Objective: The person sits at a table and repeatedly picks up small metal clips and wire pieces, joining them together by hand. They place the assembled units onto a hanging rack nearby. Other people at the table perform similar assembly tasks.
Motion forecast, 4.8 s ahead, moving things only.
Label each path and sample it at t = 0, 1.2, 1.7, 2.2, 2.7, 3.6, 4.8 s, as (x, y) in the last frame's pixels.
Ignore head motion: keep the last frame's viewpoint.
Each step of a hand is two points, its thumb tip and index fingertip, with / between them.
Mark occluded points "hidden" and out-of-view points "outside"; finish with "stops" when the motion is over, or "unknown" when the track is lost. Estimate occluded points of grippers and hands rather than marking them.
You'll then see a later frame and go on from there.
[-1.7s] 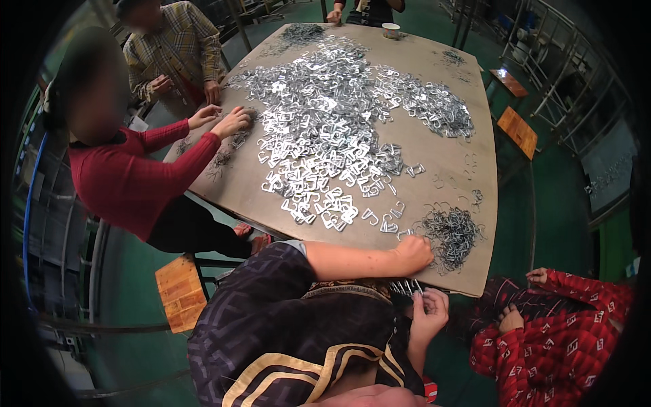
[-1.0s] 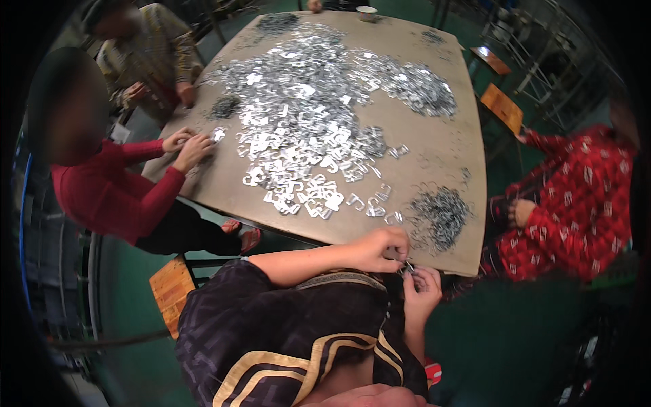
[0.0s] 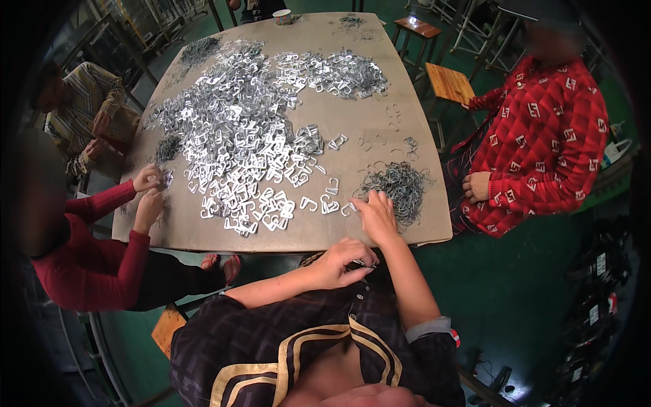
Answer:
chain of linked metal clips and wires: (361, 265) (375, 254) (379, 257) (371, 254) (374, 255) (360, 269) (373, 251)
silver metal clip: (348, 210) (383, 250) hidden hidden hidden hidden hidden
silver metal clip: (330, 206) (330, 206) (330, 206) (330, 206) (330, 206) (324, 205) (384, 246)
thin wire hook: hidden hidden (367, 190) (366, 238) (371, 249) hidden hidden
left hand: (366, 272)/(364, 266) (359, 222)/(360, 220) (360, 201)/(357, 198) (361, 244)/(360, 241) (367, 257)/(364, 251) (361, 276)/(359, 271) (363, 248)/(365, 242)
right hand: (361, 215)/(356, 199) (388, 257)/(391, 251) (385, 261)/(388, 253) (376, 260)/(385, 242) (374, 260)/(386, 240) (328, 213)/(321, 200) (384, 250)/(389, 253)

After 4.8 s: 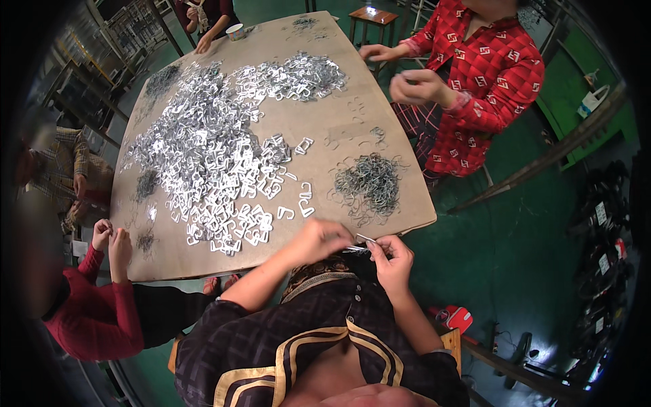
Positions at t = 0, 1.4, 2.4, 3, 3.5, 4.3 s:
chain of linked metal clips and wires: (358, 246) (368, 251) (348, 269) (347, 266) (353, 257) (368, 250)
silver metal clip: (306, 209) (306, 209) (306, 209) (307, 202) (354, 218) (379, 246)
left hand: (347, 245)/(348, 239) (361, 256)/(359, 250) (360, 279)/(355, 273) (352, 274)/(348, 269) (359, 261)/(356, 257) (355, 236)/(358, 230)
right hand: (369, 243)/(375, 246) (369, 255)/(372, 251) (310, 219)/(309, 208) (306, 216)/(306, 213) (361, 223)/(360, 212) (387, 254)/(387, 245)

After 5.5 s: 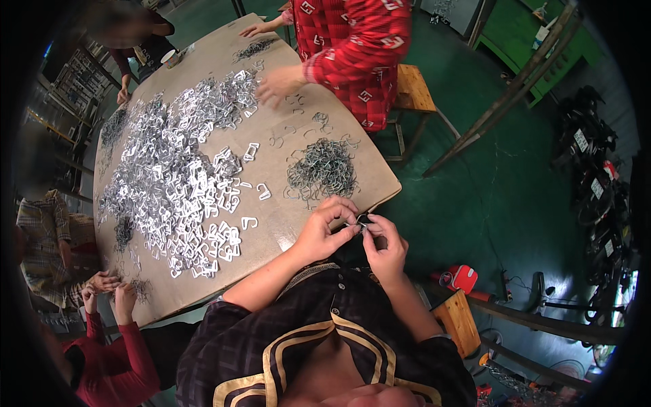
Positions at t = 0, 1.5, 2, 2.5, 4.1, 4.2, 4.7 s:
chain of linked metal clips and wires: (361, 226) (310, 244) (312, 239) (323, 242) (335, 246) stops
silver metal clip: (263, 191) (291, 198) (308, 223) (328, 229) (337, 242) stops
handful of silver metal clips: hidden hidden hidden hidden (237, 227) (248, 218) (249, 225)
left hand: (357, 229)/(351, 224) (320, 246)/(314, 242) (320, 242)/(314, 237) (262, 191)/(259, 189) (274, 226)/(256, 209) (286, 219)/(277, 202) (307, 200)/(303, 198)
right hand: (364, 231)/(370, 217) (297, 204)/(294, 196) (321, 223)/(317, 212) (345, 228)/(341, 220) (348, 247)/(345, 238) (350, 243)/(347, 234) (351, 244)/(346, 233)

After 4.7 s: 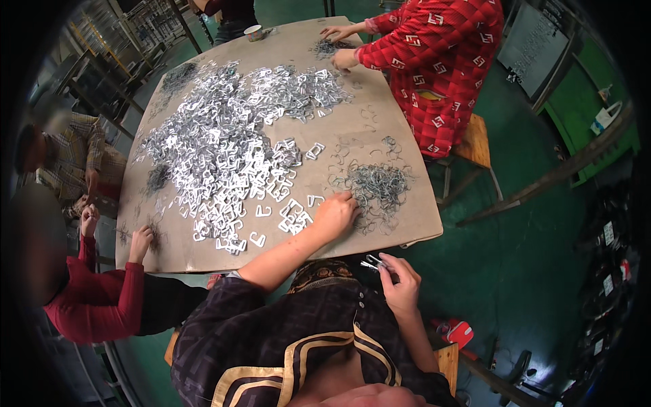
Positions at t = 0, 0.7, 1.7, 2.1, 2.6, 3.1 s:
chain of linked metal clips and wires: (372, 264) (364, 256) (355, 258) (345, 271) (350, 265) (359, 258)
silver metal clip: hidden hidden (316, 228) (315, 226) (331, 221) (361, 244)
left hand: (354, 211)/(351, 208) (346, 203)/(346, 198) (352, 265)/(351, 260) (346, 270)/(344, 267) (350, 267)/(348, 264) (360, 262)/(359, 257)
right hand: (383, 267)/(383, 255) (380, 260)/(383, 244) (366, 246)/(368, 231) (316, 233)/(317, 219) (335, 224)/(334, 211) (372, 249)/(372, 238)

